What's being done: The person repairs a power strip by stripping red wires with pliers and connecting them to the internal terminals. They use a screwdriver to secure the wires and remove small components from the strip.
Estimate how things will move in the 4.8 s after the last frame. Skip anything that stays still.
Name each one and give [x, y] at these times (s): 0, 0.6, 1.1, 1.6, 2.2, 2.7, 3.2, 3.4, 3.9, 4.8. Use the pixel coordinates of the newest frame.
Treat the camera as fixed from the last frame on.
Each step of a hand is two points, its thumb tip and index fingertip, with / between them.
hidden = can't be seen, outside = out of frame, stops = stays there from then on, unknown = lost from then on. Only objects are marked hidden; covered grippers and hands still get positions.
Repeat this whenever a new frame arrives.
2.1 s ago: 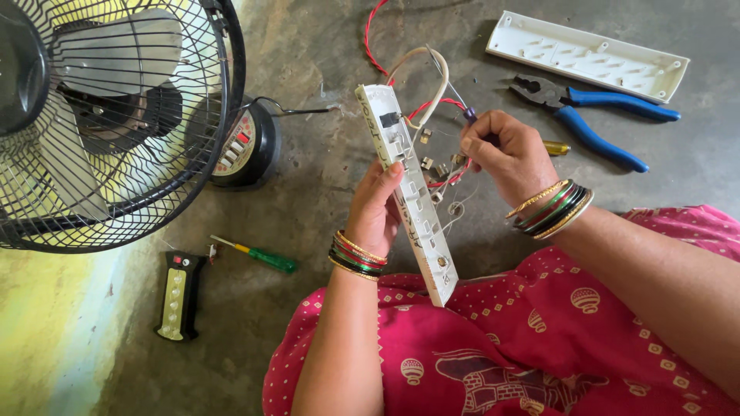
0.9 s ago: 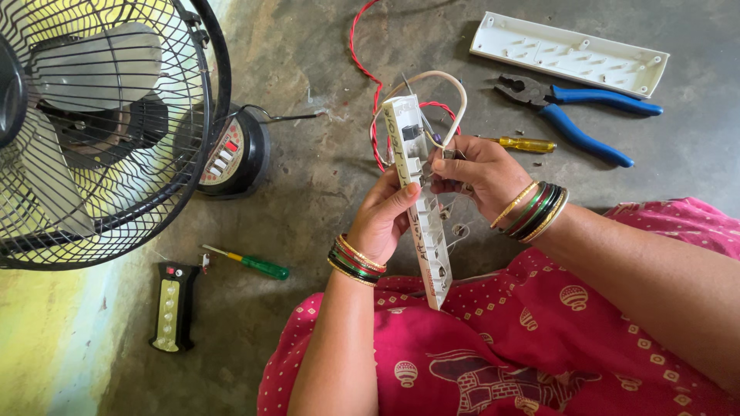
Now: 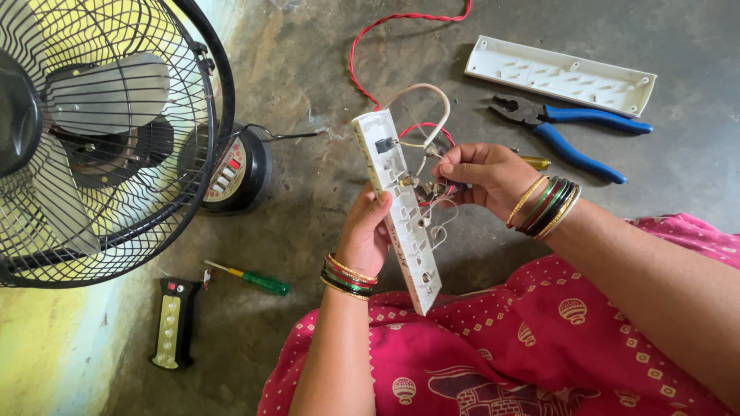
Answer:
white power strip body with attached wires: [398, 210] [404, 217] [412, 234] [424, 216] [430, 215] [421, 207] [411, 209] [414, 209] [420, 212] [424, 211]
purple-handled screwdriver: [439, 156] [456, 154] [470, 151] [465, 156] [461, 150] [475, 143] [457, 149] stops
thin white wire with metal terminals: [437, 217] [440, 225] [422, 237] [426, 224] [423, 230] [401, 232] [401, 226] [409, 227] [425, 233] [412, 234]
left hand: [385, 193]/[403, 179] [382, 189]/[419, 188] [387, 193]/[416, 197] [442, 215]/[419, 200] [435, 210]/[424, 193] [393, 194]/[405, 191] [393, 194]/[405, 188] [400, 195]/[416, 188] [426, 210]/[440, 192] [411, 203]/[425, 200]
right hand: [447, 165]/[442, 171] [457, 149]/[440, 145] [459, 160]/[469, 149] [451, 164]/[462, 153] [462, 156]/[471, 148] [473, 152]/[482, 145] [458, 177]/[465, 159] [429, 198]/[442, 205] [432, 200]/[438, 207] [445, 170]/[445, 182]

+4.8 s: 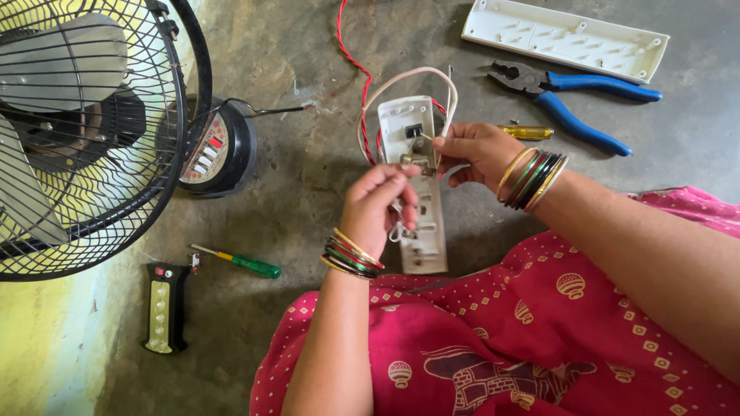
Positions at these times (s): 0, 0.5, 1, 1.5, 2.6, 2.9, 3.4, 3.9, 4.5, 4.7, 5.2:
white power strip body with attached wires: [415, 185] [415, 192] [407, 184] [405, 178] [418, 184] [416, 184] [414, 190] [421, 188] [405, 191] [415, 187] [426, 171]
thin white wire with metal terminals: [402, 210] [411, 197] [401, 207] [400, 204] [409, 202] [404, 205] [407, 199] [406, 204] [398, 206] [402, 204] [402, 189]
left hand: [400, 177]/[415, 174] [424, 192]/[419, 183] [407, 183]/[413, 179] [406, 182]/[409, 174] [413, 184]/[416, 182] [410, 182]/[413, 182] [415, 188]/[415, 185] [412, 184]/[411, 184] [396, 176]/[405, 172] [398, 178]/[406, 173] [378, 180]/[372, 148]
right hand: [437, 140]/[437, 153] [433, 148]/[429, 164] [422, 180]/[416, 171] [428, 165]/[423, 163] [428, 186]/[429, 166] [429, 174]/[425, 165] [430, 184]/[423, 172] [424, 181]/[422, 171] [439, 166]/[433, 154] [427, 189]/[419, 170] [450, 130]/[446, 122]

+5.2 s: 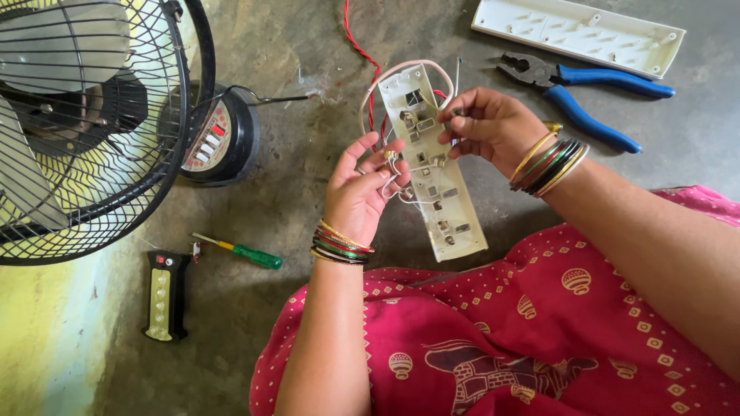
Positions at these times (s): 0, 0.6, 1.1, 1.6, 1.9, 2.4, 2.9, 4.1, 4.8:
white power strip body with attached wires: [431, 163] [436, 160] [432, 157] [432, 159] [420, 160] [410, 171] stops
left hand: [382, 171]/[376, 139] [386, 174]/[379, 148] [387, 163]/[390, 157] [376, 160]/[380, 157] [381, 164]/[381, 151] [401, 177]/[400, 160] [402, 177]/[398, 162] [403, 177]/[401, 164] [401, 173]/[389, 162]
right hand: [457, 120]/[453, 112] [475, 98]/[466, 95] [467, 102]/[458, 100] [466, 102]/[457, 101] [461, 124]/[456, 112] [427, 176]/[419, 153] [438, 173]/[433, 169] [434, 186]/[432, 176] [427, 186]/[428, 177]

